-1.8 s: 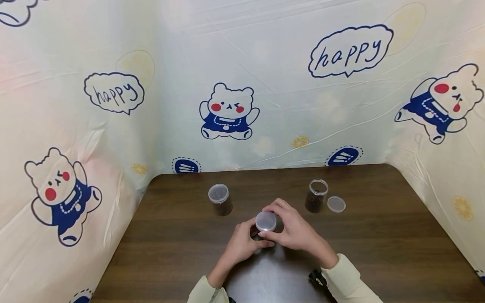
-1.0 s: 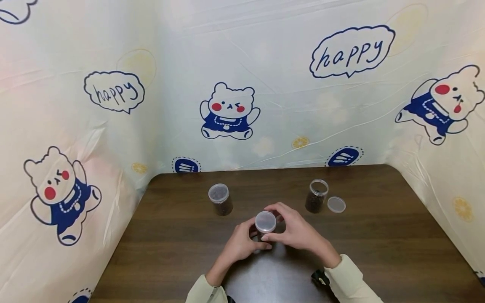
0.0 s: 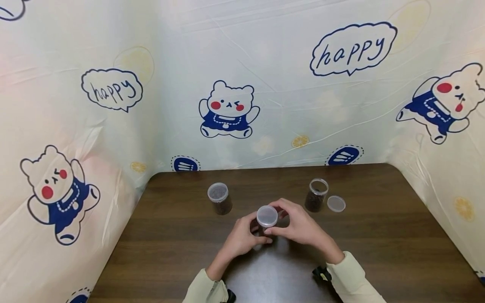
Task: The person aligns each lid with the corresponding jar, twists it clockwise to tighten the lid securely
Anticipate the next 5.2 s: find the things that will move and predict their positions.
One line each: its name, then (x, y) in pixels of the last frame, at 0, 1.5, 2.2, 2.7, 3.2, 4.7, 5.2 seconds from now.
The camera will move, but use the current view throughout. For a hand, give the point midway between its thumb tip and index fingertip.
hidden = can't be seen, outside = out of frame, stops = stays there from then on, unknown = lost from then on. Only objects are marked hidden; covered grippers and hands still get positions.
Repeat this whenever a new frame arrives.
clear jar of brown beans: (266, 228) (269, 196) stops
translucent round plastic lid: (267, 215) (269, 183) stops
left hand: (264, 228) (265, 197) (264, 197) (263, 197) (262, 190) (309, 188) (311, 192)
right hand: (259, 221) (264, 186) (264, 187) (265, 189) (269, 190) (328, 188) (326, 201)

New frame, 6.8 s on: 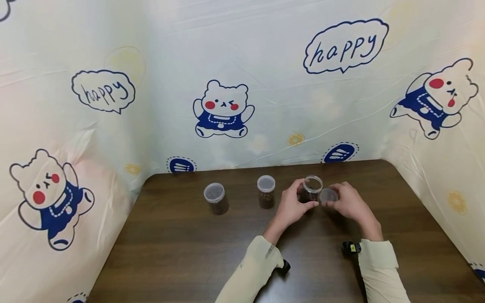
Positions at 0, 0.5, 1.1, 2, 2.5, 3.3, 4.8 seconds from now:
clear jar of dark contents: (311, 189) (297, 195) (275, 214) (273, 224) (273, 223) (272, 224) (272, 229)
translucent round plastic lid: (329, 196) (317, 199) (297, 217) (293, 227) (293, 224) (294, 211) (273, 216)
left hand: (307, 191) (294, 198) (273, 215) (271, 226) stops
right hand: (319, 196) (308, 200) (288, 219) (285, 230) (288, 227) (285, 214) (263, 219)

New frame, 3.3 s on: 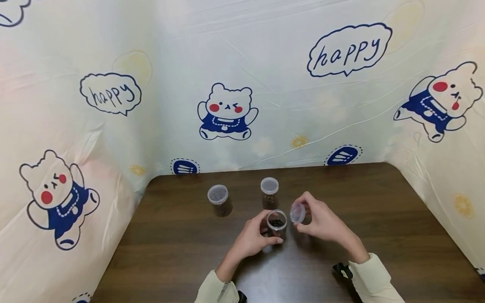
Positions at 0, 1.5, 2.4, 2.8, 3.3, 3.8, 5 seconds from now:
translucent round plastic lid: (297, 213) (277, 218) stops
right hand: (288, 216) (266, 221) (268, 224) (268, 221) (268, 224) (268, 219) (268, 220)

